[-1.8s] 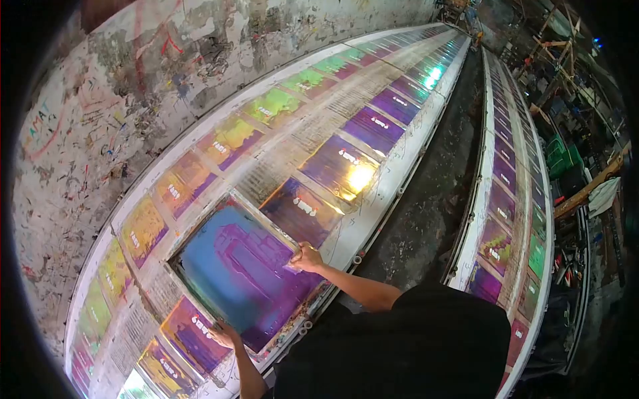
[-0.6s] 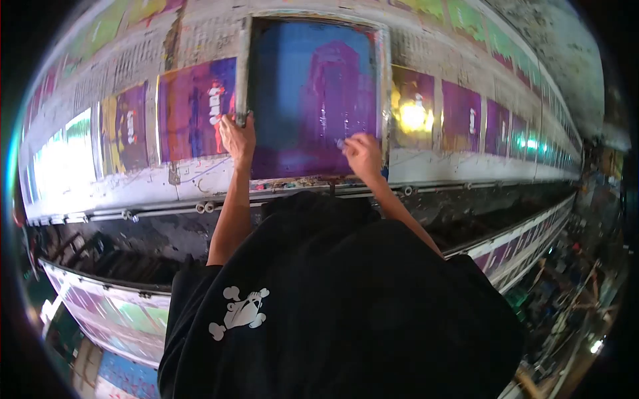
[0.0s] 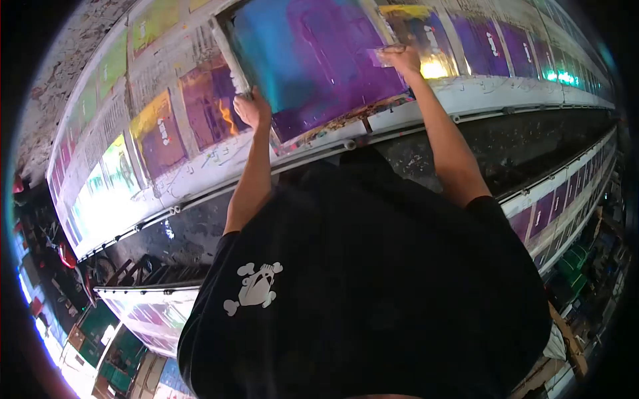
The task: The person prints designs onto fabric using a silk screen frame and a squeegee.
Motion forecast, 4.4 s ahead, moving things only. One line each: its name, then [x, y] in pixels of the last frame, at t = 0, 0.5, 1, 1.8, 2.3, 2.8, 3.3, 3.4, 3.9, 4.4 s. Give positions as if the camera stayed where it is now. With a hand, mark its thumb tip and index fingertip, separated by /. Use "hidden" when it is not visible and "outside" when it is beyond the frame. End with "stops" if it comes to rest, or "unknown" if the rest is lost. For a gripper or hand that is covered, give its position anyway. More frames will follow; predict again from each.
silk screen frame with blue mesh and purple ink: [312, 55] [332, 59] [320, 50] [362, 40] [432, 47] [422, 35] [423, 39] [429, 39] [489, 43] [493, 50]
small ink-stained squeegee: [380, 57] [391, 83] [324, 20] [414, 51] [471, 68] [442, 51] [455, 68] [470, 60] [516, 53] [518, 73]
left hand: [255, 87]/[244, 97] [265, 86]/[251, 93] [263, 85]/[252, 94] [297, 60]/[282, 70] [374, 50]/[360, 52] [376, 49]/[364, 52] [379, 47]/[361, 49] [376, 48]/[357, 51] [453, 39]/[443, 42] [459, 47]/[448, 47]
right hand: [381, 53]/[386, 52] [392, 79]/[402, 74] [320, 20]/[324, 19] [415, 47]/[423, 49] [474, 66]/[477, 64] [444, 55]/[442, 53] [455, 71]/[456, 67] [467, 60]/[469, 54] [517, 50]/[516, 50] [520, 74]/[520, 73]

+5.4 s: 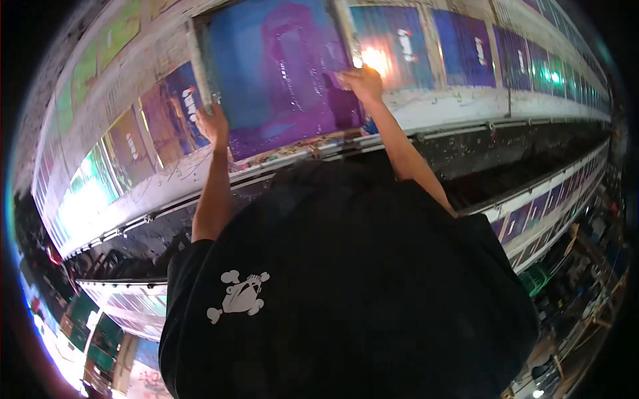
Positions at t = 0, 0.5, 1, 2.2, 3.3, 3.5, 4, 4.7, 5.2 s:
silk screen frame with blue mesh and purple ink: [280, 75] [403, 60] [395, 53] [462, 46] [478, 52] [479, 52] [497, 58] [522, 69] [522, 63]
small ink-stained squeegee: [340, 80] [449, 70] [440, 88] [496, 61] [483, 29] [493, 85] [521, 76] [535, 88] [527, 42]
left hand: [217, 100]/[207, 108] [336, 63]/[320, 70] [333, 63]/[318, 71] [412, 48]/[396, 52] [445, 56]/[434, 61] [448, 56]/[437, 59] [459, 57]/[445, 61] [505, 66]/[495, 66] [504, 65]/[497, 67]
right hand: [341, 75]/[346, 74] [452, 66]/[451, 67] [441, 90]/[441, 84] [497, 58]/[497, 60] [484, 32]/[484, 32] [494, 84]/[494, 83] [522, 73]/[522, 73] [535, 87]/[536, 84] [529, 44]/[527, 44]

